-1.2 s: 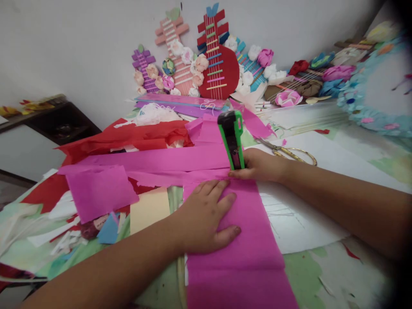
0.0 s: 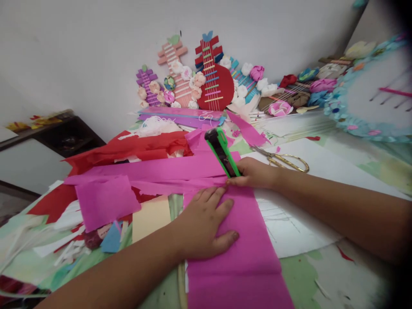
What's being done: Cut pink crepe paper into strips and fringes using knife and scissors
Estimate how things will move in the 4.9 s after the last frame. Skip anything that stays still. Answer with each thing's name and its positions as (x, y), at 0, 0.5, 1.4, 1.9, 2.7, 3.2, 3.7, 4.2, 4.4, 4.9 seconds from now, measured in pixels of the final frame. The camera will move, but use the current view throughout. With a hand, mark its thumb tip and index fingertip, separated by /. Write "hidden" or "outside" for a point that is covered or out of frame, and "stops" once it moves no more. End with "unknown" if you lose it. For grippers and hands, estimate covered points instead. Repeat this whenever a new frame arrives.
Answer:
green utility knife: (223, 154) (280, 121) (259, 145) (265, 142) (258, 146) (257, 144) (258, 144) (261, 141) (255, 144) (262, 142)
right hand: (227, 182)/(234, 181) (231, 167)/(233, 161) (233, 174)/(238, 179) (236, 172)/(240, 176) (235, 176)/(244, 180) (236, 174)/(246, 179) (238, 173)/(246, 179) (239, 171)/(247, 176) stops

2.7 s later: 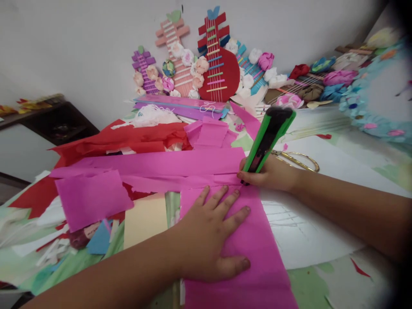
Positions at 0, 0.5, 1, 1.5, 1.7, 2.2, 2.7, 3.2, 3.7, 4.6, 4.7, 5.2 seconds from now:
green utility knife: (267, 142) (266, 140) (267, 140) (271, 137) (264, 140) (273, 138) (275, 135) (264, 140) (269, 138) (216, 177) (215, 184) (211, 188)
right hand: (239, 176)/(248, 180) (239, 173)/(250, 178) (242, 172)/(250, 178) (243, 170)/(252, 176) (242, 172)/(254, 178) (244, 171)/(255, 176) (244, 167)/(251, 172) (242, 172)/(255, 178) (243, 168)/(250, 173) (194, 153)/(192, 161) (197, 158)/(193, 162) (198, 177)/(191, 166)

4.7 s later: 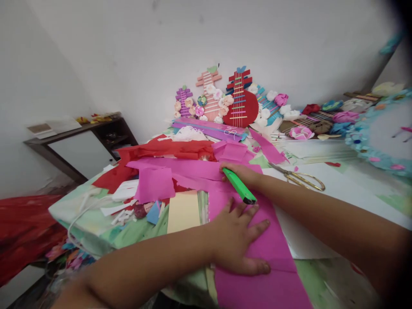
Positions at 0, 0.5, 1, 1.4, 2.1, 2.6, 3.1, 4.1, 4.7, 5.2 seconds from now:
green utility knife: (239, 185) (234, 190) (233, 190) (258, 150) (328, 152) (344, 202) (350, 183) stops
gold-handled scissors: (298, 178) (298, 178) (298, 178) (298, 178) (298, 178) (298, 178) (298, 178) (302, 174) (303, 194) (299, 198)
large pink crepe paper sheet: (260, 243) (260, 243) (260, 243) (247, 222) (241, 201) (237, 162) (239, 161) (238, 160) (236, 164) (236, 169)
left hand: (275, 275)/(269, 220) (272, 275)/(269, 221) (271, 278)/(269, 222) outside/(271, 254) (238, 231)/(237, 234) (239, 133)/(238, 137) (241, 127)/(239, 132) (233, 129)/(232, 133) (230, 139)/(229, 142) (230, 150)/(229, 151)
right hand: (224, 167)/(219, 170) (222, 183)/(217, 173) (222, 183)/(217, 174) (233, 151)/(229, 162) (297, 168)/(298, 162) (348, 185)/(327, 180) (304, 179)/(313, 181) (302, 186)/(308, 180) (309, 207)/(314, 198) (302, 213)/(313, 206)

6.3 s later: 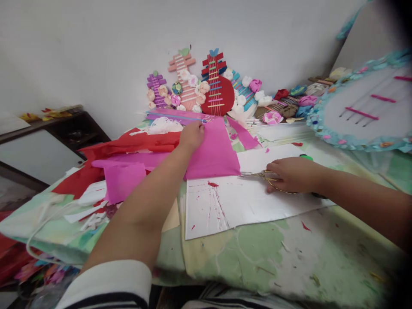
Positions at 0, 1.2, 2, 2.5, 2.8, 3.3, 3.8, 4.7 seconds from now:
gold-handled scissors: (265, 176) (264, 178) (266, 177) (267, 177) (264, 177) (261, 177) (260, 176) (255, 175)
large pink crepe paper sheet: (215, 152) (219, 159) stops
left hand: (201, 127)/(202, 130) (213, 138)/(211, 137) (212, 143)/(212, 145) (211, 143)/(212, 145) stops
right hand: (268, 187)/(273, 178) (268, 188)/(273, 182) (272, 185)/(277, 181) (269, 188)/(279, 182) (266, 189)/(277, 182) (262, 189)/(275, 182) (260, 187)/(271, 181) (259, 183)/(266, 181)

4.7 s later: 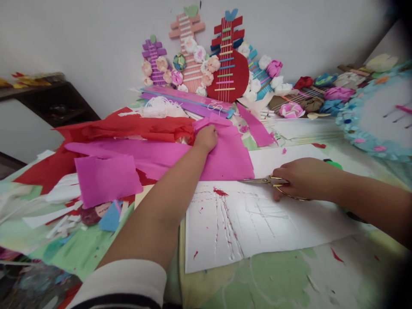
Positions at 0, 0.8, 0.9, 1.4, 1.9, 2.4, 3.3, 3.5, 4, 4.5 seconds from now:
gold-handled scissors: (270, 180) (260, 180) (257, 180) (254, 181) (254, 180) (257, 179) (247, 185) (244, 183) (241, 183) (241, 182)
large pink crepe paper sheet: (228, 156) (229, 156) (228, 156) (230, 155) (230, 154) (228, 150) (225, 161) (224, 163) (226, 165) (227, 161)
right hand: (276, 191)/(283, 189) (260, 197)/(273, 185) (258, 196)/(271, 184) (254, 197)/(267, 185) (257, 193)/(267, 186) (261, 193)/(272, 186) (242, 201)/(252, 185) (240, 200)/(249, 185) (237, 200)/(246, 184) (234, 199)/(247, 184)

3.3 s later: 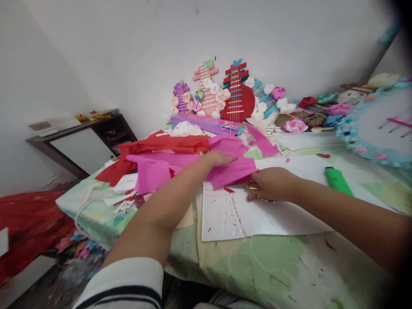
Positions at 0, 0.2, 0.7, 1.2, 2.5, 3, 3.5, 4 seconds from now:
gold-handled scissors: (252, 185) (249, 184) (247, 183) (247, 183) (242, 185) (238, 184) (234, 184) (229, 184)
right hand: (247, 197)/(257, 187) (245, 196)/(255, 187) (243, 195)/(252, 186) (240, 194)/(253, 186) (238, 197)/(248, 188) (233, 197)/(244, 189) (230, 197)/(238, 188) (225, 197)/(234, 189)

